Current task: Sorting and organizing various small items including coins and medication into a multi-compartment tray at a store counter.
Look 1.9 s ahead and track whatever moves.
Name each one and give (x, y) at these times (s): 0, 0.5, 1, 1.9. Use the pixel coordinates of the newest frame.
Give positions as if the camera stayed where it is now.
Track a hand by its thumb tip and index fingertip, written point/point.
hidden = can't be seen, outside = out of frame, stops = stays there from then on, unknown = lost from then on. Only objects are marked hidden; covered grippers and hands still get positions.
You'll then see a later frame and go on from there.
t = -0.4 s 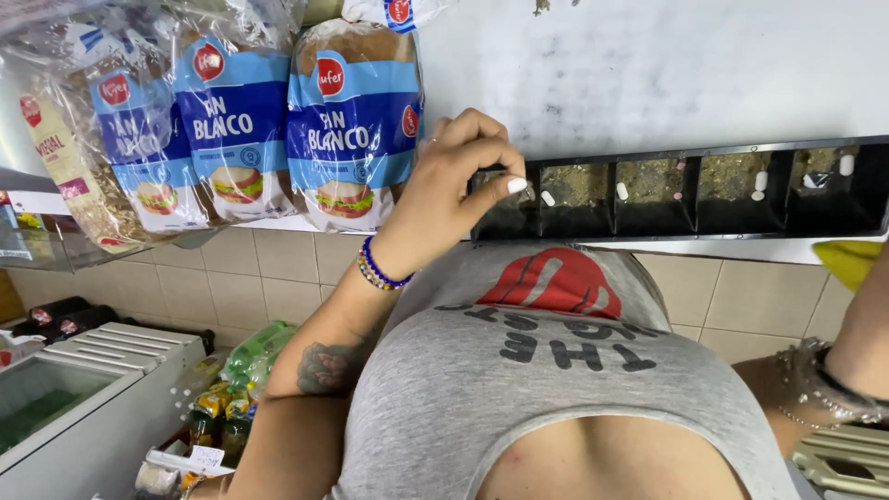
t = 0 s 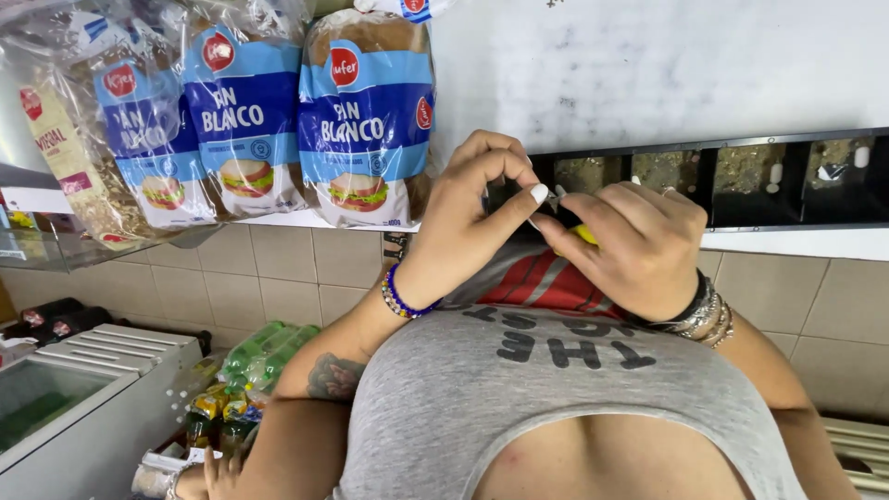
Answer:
yellow cloth: (586, 235) (551, 249) (647, 246) (854, 252)
small metal coin: (550, 199) (534, 173) hidden hidden
left hand: (539, 190)/(536, 189) (521, 171)/(521, 172) (530, 20)/outside outside
right hand: (535, 211)/(576, 209) (533, 210)/(557, 211) (670, 200)/(641, 189) outside

